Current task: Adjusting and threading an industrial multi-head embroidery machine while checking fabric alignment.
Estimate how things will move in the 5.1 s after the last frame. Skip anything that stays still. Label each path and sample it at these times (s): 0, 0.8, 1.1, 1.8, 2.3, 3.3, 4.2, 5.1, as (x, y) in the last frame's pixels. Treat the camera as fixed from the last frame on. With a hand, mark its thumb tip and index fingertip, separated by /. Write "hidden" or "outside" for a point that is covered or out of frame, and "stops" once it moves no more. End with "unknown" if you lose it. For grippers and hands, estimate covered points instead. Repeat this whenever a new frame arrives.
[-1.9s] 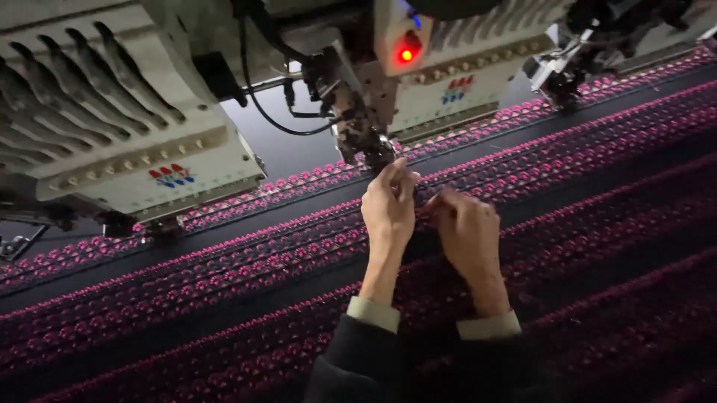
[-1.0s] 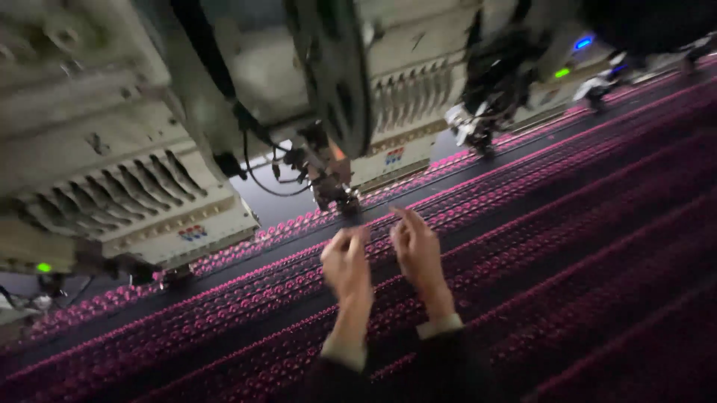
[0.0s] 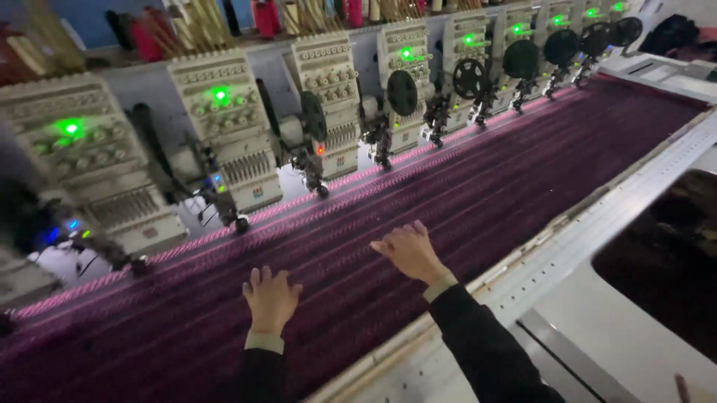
left hand: (298, 287)/(286, 275) outside outside unknown
right hand: (375, 246)/(391, 254) outside outside unknown

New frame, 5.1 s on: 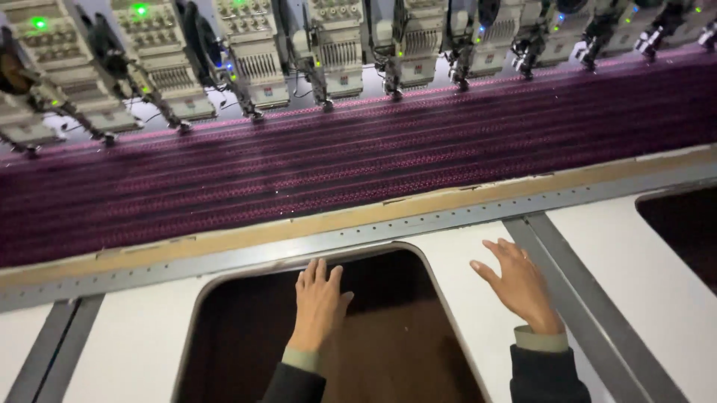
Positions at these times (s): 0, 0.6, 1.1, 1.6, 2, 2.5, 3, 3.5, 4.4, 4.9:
left hand: (349, 296)/(338, 267) (346, 209)/(343, 191) (370, 186)/(367, 170) (385, 145)/(381, 142) (381, 132)/(379, 130) (381, 130)/(380, 129) (383, 130)/(382, 129) (412, 115)/(411, 110) stops
right hand: (475, 262)/(485, 242) (441, 171)/(451, 168) (442, 141)/(446, 139) (437, 112)/(438, 108) (436, 103)/(449, 97) (449, 98)/(445, 92) (445, 100)/(450, 91) (443, 96)/(443, 96) (448, 100)/(448, 97) (432, 112)/(432, 116)

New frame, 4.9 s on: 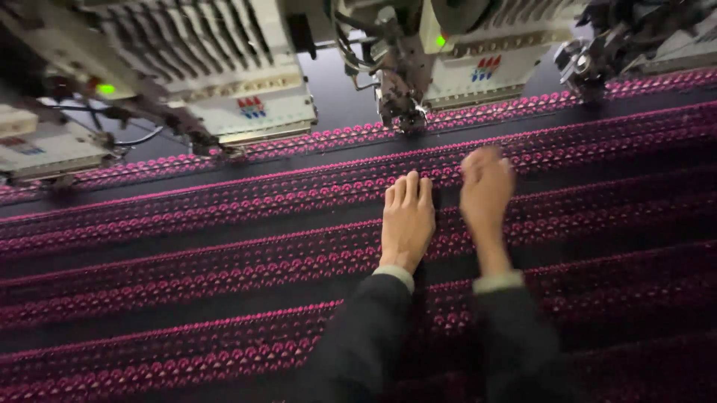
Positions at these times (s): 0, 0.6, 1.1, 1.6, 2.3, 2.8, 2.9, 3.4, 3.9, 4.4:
left hand: (427, 196)/(426, 186) (429, 304)/(433, 278) (413, 321)/(408, 289) (407, 339)/(392, 300) (304, 316)/(303, 302) (271, 265)/(263, 265) (266, 258)/(262, 261) (262, 271)/(257, 274) (252, 279)/(248, 272) (266, 267)/(258, 266)
right hand: (474, 160)/(472, 164) (444, 297)/(438, 282) (412, 301)/(421, 270) (418, 301)/(428, 277) (408, 345)/(416, 334) (306, 247)/(312, 221) (307, 246)/(314, 220) (312, 249)/(316, 227) stops

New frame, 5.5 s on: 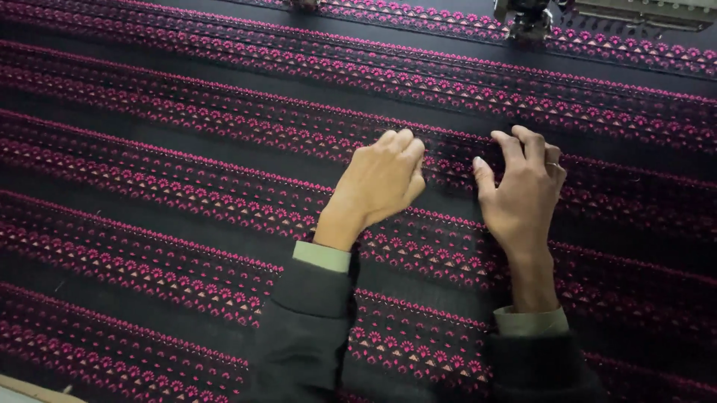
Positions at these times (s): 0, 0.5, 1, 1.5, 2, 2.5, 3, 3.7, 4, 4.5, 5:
left hand: (421, 170)/(412, 165) (412, 181)/(402, 160) (414, 159)/(414, 159) (398, 159)/(421, 144) (399, 156)/(393, 186) (376, 121)/(374, 121) (379, 132)/(385, 130) (402, 142)/(396, 140) (400, 141)/(395, 128) (385, 120)/(391, 116) (552, 341)/(553, 343)
right hand: (478, 161)/(494, 139) (479, 163)/(494, 138) (480, 162)/(495, 138) (482, 162)/(497, 138) (480, 164)/(495, 138) (476, 164)/(490, 139) (477, 163)/(491, 140) (478, 165)/(489, 139) (479, 163)/(490, 138) (482, 175)/(492, 151) (594, 333)/(605, 308)

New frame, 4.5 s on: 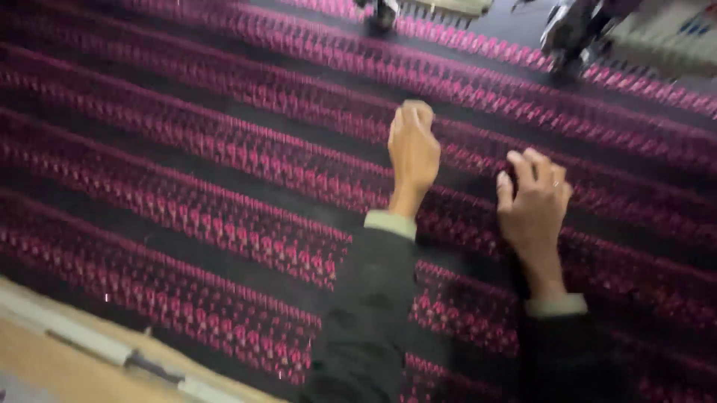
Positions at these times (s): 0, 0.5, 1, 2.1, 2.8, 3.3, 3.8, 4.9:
left hand: (420, 122)/(426, 120) (561, 328)/(563, 330) outside unknown
right hand: (502, 177)/(512, 157) (600, 321)/(610, 295) outside unknown

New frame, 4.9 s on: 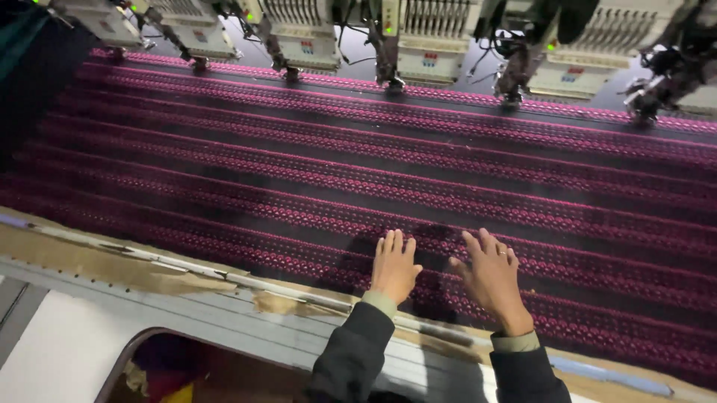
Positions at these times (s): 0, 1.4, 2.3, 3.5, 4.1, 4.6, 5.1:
left hand: (422, 267)/(411, 241) (151, 229)/(139, 208) (220, 232)/(212, 191) (547, 135)/(551, 134) (517, 124)/(526, 119) (609, 123)/(612, 118) (615, 109)/(617, 112)
right hand: (451, 262)/(465, 236) (200, 229)/(222, 203) (293, 226)/(314, 194) (598, 236)/(623, 220) (568, 228)/(591, 207) (643, 214)/(663, 199) (649, 208)/(669, 193)

